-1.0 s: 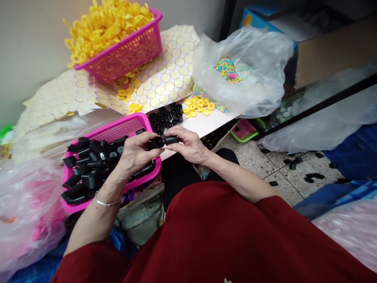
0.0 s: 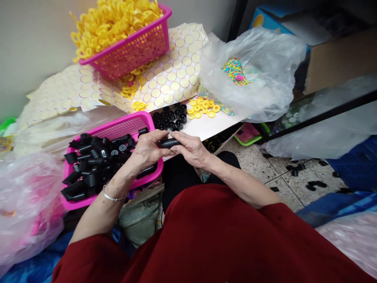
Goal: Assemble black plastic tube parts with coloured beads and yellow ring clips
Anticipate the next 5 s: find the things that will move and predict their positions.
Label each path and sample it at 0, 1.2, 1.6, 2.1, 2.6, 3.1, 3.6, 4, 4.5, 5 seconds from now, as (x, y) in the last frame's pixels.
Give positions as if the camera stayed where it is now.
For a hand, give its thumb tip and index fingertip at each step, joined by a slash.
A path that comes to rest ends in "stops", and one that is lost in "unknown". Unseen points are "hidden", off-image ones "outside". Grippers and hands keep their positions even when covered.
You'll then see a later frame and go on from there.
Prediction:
black plastic tube: (170, 143) (187, 125) stops
black plastic tube: hidden hidden (170, 149) (175, 151) (183, 142) (189, 140) (187, 141) (177, 149) (200, 125) (192, 124)
black plastic tube insert: hidden hidden (150, 149) (150, 147) (174, 151) (179, 149) (178, 149) (173, 153) hidden hidden
left hand: (177, 150)/(174, 138) (152, 152)/(151, 148) (153, 155)/(153, 149) (156, 153)/(151, 145) (179, 162)/(175, 145) (184, 159)/(181, 145) (181, 159)/(179, 145) (185, 159)/(177, 142) (137, 150)/(136, 147) (148, 149)/(150, 145)
right hand: (172, 148)/(164, 137) (148, 158)/(142, 149) (171, 146)/(169, 140) (175, 159)/(168, 146) (184, 146)/(187, 138) (189, 145)/(193, 142) (185, 146)/(185, 132) (179, 159)/(171, 143) (195, 128)/(195, 120) (189, 129)/(193, 118)

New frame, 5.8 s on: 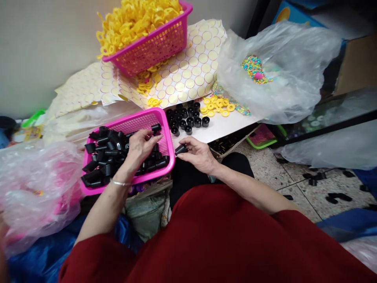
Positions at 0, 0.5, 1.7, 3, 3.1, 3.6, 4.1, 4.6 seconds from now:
black plastic tube: (181, 149) (192, 148) (205, 134) (196, 131) (196, 131) (196, 131) hidden hidden
black plastic tube insert: (148, 138) (154, 132) hidden hidden hidden hidden hidden hidden
black plastic tube: hidden hidden hidden hidden hidden (162, 141) (231, 135) (247, 149)
black plastic tube insert: hidden hidden hidden hidden hidden (145, 140) (204, 150) (225, 152)
left hand: (163, 138)/(158, 139) (163, 137)/(157, 130) (154, 136)/(154, 133) (158, 150)/(158, 146) (156, 150)/(158, 146) (151, 141)/(149, 136) (205, 148)/(202, 143) (233, 159)/(225, 146)
right hand: (177, 157)/(178, 145) (190, 153)/(190, 141) (201, 138)/(201, 129) (166, 151)/(165, 152) (160, 153)/(157, 153) (160, 149)/(164, 144) (232, 140)/(224, 135) (246, 154)/(243, 145)

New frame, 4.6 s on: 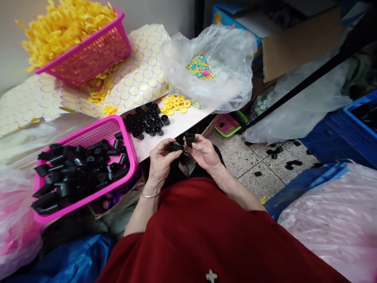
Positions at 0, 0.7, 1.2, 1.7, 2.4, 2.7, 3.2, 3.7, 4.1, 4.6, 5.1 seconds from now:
black plastic tube: (190, 140) (189, 143) (183, 149) (176, 138) (155, 132) (155, 132) hidden hidden hidden hidden hidden
black plastic tube insert: (175, 147) (183, 151) (180, 153) hidden hidden hidden hidden hidden hidden hidden hidden
black plastic tube: hidden hidden hidden hidden hidden hidden (122, 142) (137, 144) (125, 147) (135, 143) (139, 144)
black plastic tube insert: hidden hidden hidden hidden hidden hidden hidden (122, 154) (127, 153) (133, 153) (134, 152)
left hand: (182, 152)/(175, 141) (191, 158)/(186, 145) (190, 157)/(183, 145) (156, 152)/(150, 143) (126, 161)/(127, 155) (114, 154)/(114, 148) (110, 150)/(112, 145) (127, 158)/(126, 152) (132, 159)/(131, 149) (137, 159)/(137, 149) (138, 157)/(138, 148)
right hand: (190, 144)/(191, 137) (190, 145)/(192, 136) (187, 152)/(186, 146) (173, 140)/(174, 133) (167, 136)/(164, 129) (161, 140)/(158, 137) (119, 151)/(121, 142) (133, 152)/(135, 140) (124, 154)/(125, 138) (133, 150)/(134, 137) (137, 151)/(138, 138)

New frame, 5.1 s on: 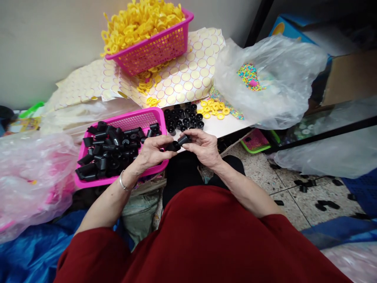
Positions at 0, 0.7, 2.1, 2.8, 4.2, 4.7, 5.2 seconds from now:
black plastic tube: (184, 140) (189, 139) (192, 141) (205, 121) stops
black plastic tube: hidden hidden hidden hidden (185, 143) (184, 148) (191, 149)
black plastic tube insert: hidden hidden hidden hidden hidden (164, 145) (174, 149)
left hand: (176, 152)/(177, 143) (181, 152)/(179, 143) (178, 147)/(175, 139) (146, 156)/(148, 154) (152, 146)/(152, 145) (164, 150)/(166, 144) (171, 153)/(172, 152)
right hand: (182, 146)/(183, 134) (186, 146)/(188, 133) (191, 142)/(189, 133) (206, 127)/(207, 120) (182, 150)/(182, 138) (182, 154)/(178, 146) (189, 152)/(183, 147)

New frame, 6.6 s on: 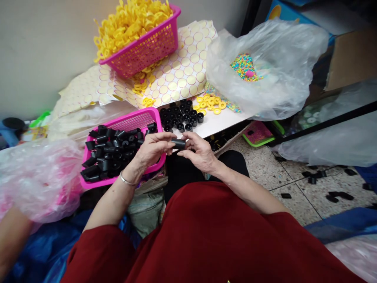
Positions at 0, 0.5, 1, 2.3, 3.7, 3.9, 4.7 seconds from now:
black plastic tube: (179, 144) (178, 142) (175, 144) (203, 118) stops
black plastic tube: hidden hidden hidden hidden (184, 140) (181, 138) (193, 135)
black plastic tube insert: hidden hidden hidden hidden (161, 152) (162, 149) (174, 135)
left hand: (176, 145)/(177, 139) (175, 142)/(177, 139) (171, 145)/(176, 141) (138, 161)/(143, 158) (158, 161)/(158, 152) unknown
right hand: (178, 152)/(179, 138) (180, 146)/(181, 147) (180, 149)/(183, 147) (204, 123)/(201, 117) (179, 147)/(180, 138) (177, 145)/(179, 133) (193, 139)/(194, 126)

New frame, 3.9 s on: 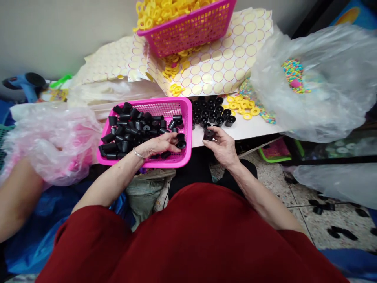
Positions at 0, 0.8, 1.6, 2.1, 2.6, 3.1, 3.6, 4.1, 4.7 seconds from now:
black plastic tube: (209, 135) (234, 136) (238, 147) (228, 144) (227, 127) stops
black plastic tube insert: (184, 142) (211, 131) (229, 143) hidden hidden hidden hidden hidden hidden
black plastic tube: hidden hidden hidden hidden hidden (175, 118) (197, 125) (217, 146) (221, 147)
black plastic tube insert: hidden hidden hidden hidden hidden hidden hidden (167, 143) (209, 138)
right hand: (202, 141)/(206, 129) (236, 141)/(236, 127) (232, 153)/(235, 139) (226, 146)/(226, 139) (222, 131)/(225, 129) (225, 138)/(223, 134) (190, 132)/(189, 119) (214, 151)/(212, 144) (215, 155)/(217, 139)

